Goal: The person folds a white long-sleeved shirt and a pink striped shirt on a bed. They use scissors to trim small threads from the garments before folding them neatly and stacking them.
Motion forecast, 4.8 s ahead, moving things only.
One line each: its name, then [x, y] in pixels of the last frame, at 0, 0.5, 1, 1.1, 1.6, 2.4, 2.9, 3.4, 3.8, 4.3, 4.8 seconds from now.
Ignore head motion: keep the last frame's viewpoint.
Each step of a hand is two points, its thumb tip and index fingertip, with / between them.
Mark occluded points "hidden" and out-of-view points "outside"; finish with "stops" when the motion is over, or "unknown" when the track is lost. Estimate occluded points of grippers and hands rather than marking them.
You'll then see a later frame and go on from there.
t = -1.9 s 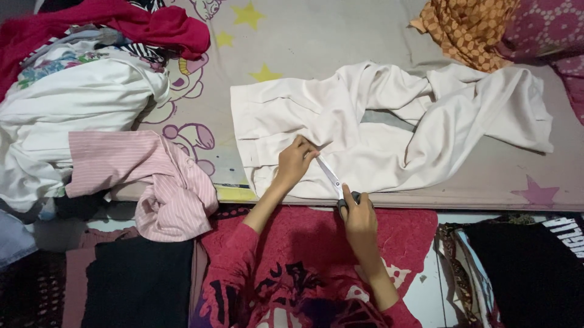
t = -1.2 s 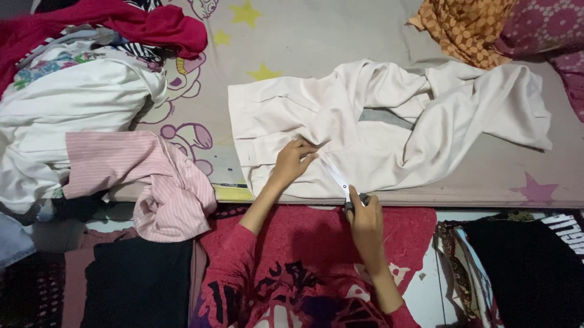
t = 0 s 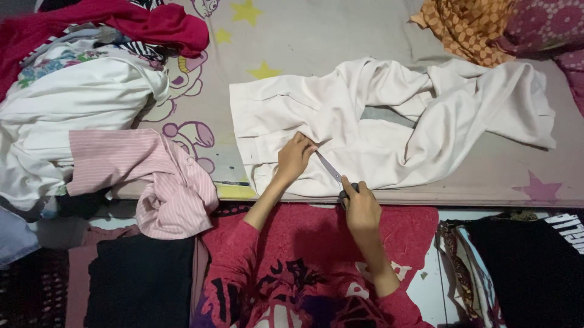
black-handled scissors: [339, 179] [340, 179] [340, 179] [340, 179] [350, 170] [326, 158] [292, 187] [291, 195] [278, 193] [271, 190] [279, 187]
off-white trousers: [387, 135] [388, 136] [388, 136] [388, 137] [384, 138] [376, 138] [369, 140] stops
left hand: [317, 147]/[313, 148] [320, 149]/[315, 149] [318, 148]/[313, 151] [318, 145]/[312, 149] [210, 175]/[192, 144] [238, 172]/[244, 171] [246, 188]/[241, 179] [230, 178]/[232, 180] [230, 181]/[230, 184] [237, 180]/[237, 183] [225, 175]/[228, 178]
right hand: [345, 201]/[343, 179] [345, 201]/[344, 179] [346, 203]/[344, 180] [348, 203]/[344, 181] [340, 195]/[357, 172] [329, 183]/[333, 157] [298, 215]/[298, 185] [309, 216]/[297, 194] [296, 211]/[284, 191] [292, 209]/[275, 188] [300, 204]/[287, 187]

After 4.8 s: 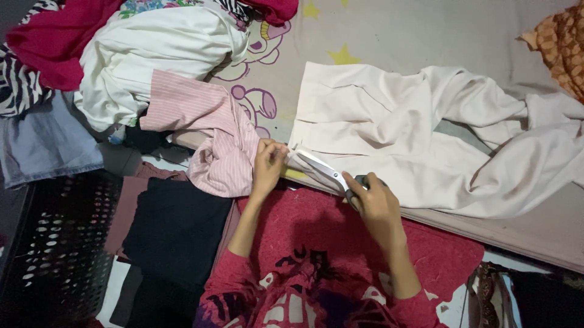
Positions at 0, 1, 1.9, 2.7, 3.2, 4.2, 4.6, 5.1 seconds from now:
black-handled scissors: [336, 175] [353, 176] [358, 183] [353, 186] [347, 176] [365, 148] [356, 177] [359, 176]
left hand: [285, 149]/[286, 152] [301, 162]/[298, 168] [301, 155]/[303, 154] [307, 159]/[294, 153] [303, 139]/[307, 140] [297, 203]/[299, 181] [286, 141]/[285, 140] [300, 128]/[293, 118]
right hand: [352, 198]/[344, 177] [345, 205]/[362, 179] [348, 209]/[364, 185] [347, 211]/[360, 187] [341, 203]/[353, 175] [366, 168]/[371, 143] [363, 202]/[363, 175] [363, 201]/[364, 172]

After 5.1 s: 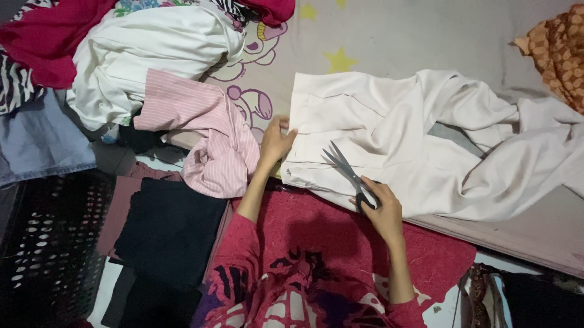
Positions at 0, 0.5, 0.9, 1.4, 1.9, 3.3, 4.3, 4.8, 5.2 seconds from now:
black-handled scissors: [355, 179] [355, 178] [462, 198] [570, 214] stops
off-white trousers: [436, 154] [436, 154] [440, 154] [444, 157] [447, 155] [449, 156] [439, 153] stops
left hand: [296, 130]/[289, 120] [282, 83]/[285, 90] [286, 120]/[276, 125] [295, 119]/[286, 107] [355, 166]/[350, 152] [299, 154]/[291, 146] [309, 161]/[298, 148] [305, 164]/[298, 156] [303, 162]/[297, 158]
right hand: [358, 203]/[360, 174] [355, 201]/[361, 175] [453, 202]/[476, 189] [516, 190]/[544, 186] [368, 158]/[373, 146] [379, 159]/[383, 148] [314, 161]/[311, 162] [311, 167]/[311, 163] [310, 167]/[308, 163]

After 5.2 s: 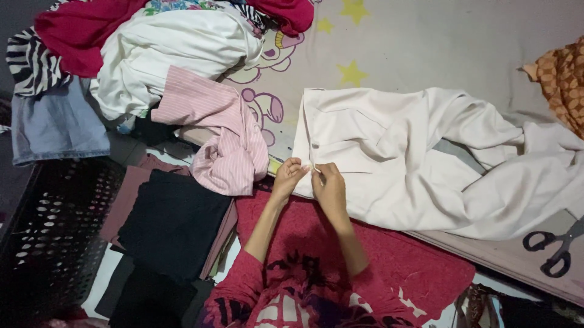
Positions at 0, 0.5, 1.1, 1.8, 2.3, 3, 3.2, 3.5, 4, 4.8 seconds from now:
black-handled scissors: [566, 239] [566, 239] [566, 239] [566, 239] [582, 233] outside outside stops
off-white trousers: [438, 167] [436, 168] [438, 168] [447, 173] [420, 156] [416, 157] [417, 151] [419, 161] [401, 175] [427, 141]
left hand: [308, 167]/[302, 163] [317, 168]/[315, 162] [316, 168]/[316, 164] [305, 147]/[289, 145] [262, 103]/[237, 89] [452, 225]/[465, 205] [462, 227]/[479, 221] [461, 231]/[471, 233] [349, 195]/[364, 194] [269, 73]/[241, 45]
right hand: [314, 171]/[313, 167] [322, 172]/[322, 168] [326, 169]/[325, 168] [442, 202]/[472, 189] [555, 216]/outside outside outside [562, 298]/outside [562, 292]/[577, 276] outside

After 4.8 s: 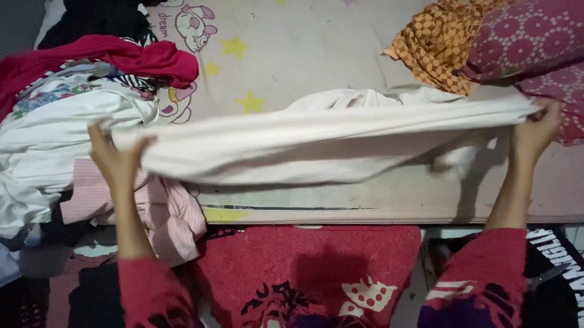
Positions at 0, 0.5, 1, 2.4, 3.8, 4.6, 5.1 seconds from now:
off-white trousers: [324, 141] [321, 107] [330, 163] [348, 154] [354, 163] [352, 161] [347, 160]
left hand: [154, 134]/[112, 120] [145, 124]/[132, 126] [180, 158]/[179, 155] [294, 122]/[282, 122] [316, 65]/[311, 48] [358, 208]/[371, 176] [236, 99]/[237, 91]
right hand: [522, 102]/[531, 106] [499, 135]/[510, 117] [448, 148]/[451, 142] outside [578, 135]/[583, 139] outside [407, 87]/[405, 88]

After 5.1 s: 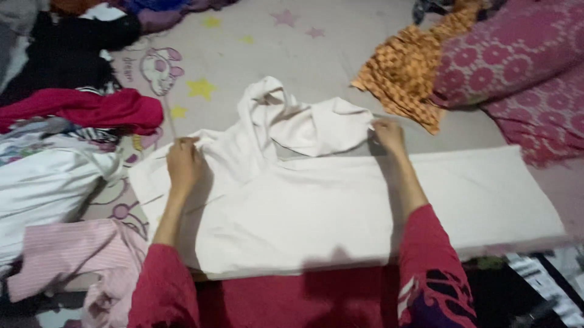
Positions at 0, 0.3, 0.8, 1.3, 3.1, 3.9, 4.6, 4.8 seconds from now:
off-white trousers: [319, 200] [304, 195] [294, 183] [311, 205] [319, 205] [339, 203] [319, 191] [319, 196]
left hand: [195, 150]/[197, 142] [188, 153]/[180, 143] [146, 186]/[144, 182] [191, 214]/[191, 193] [314, 245]/[312, 236] [314, 170]/[307, 159] [264, 243]/[271, 202] [243, 237]/[254, 210]
right hand: [372, 125]/[370, 124] [312, 118]/[311, 89] [466, 96]/[481, 75] [485, 151]/[487, 148] [532, 188]/[537, 194] outside [531, 203]/[547, 213] [539, 210]/[556, 207]

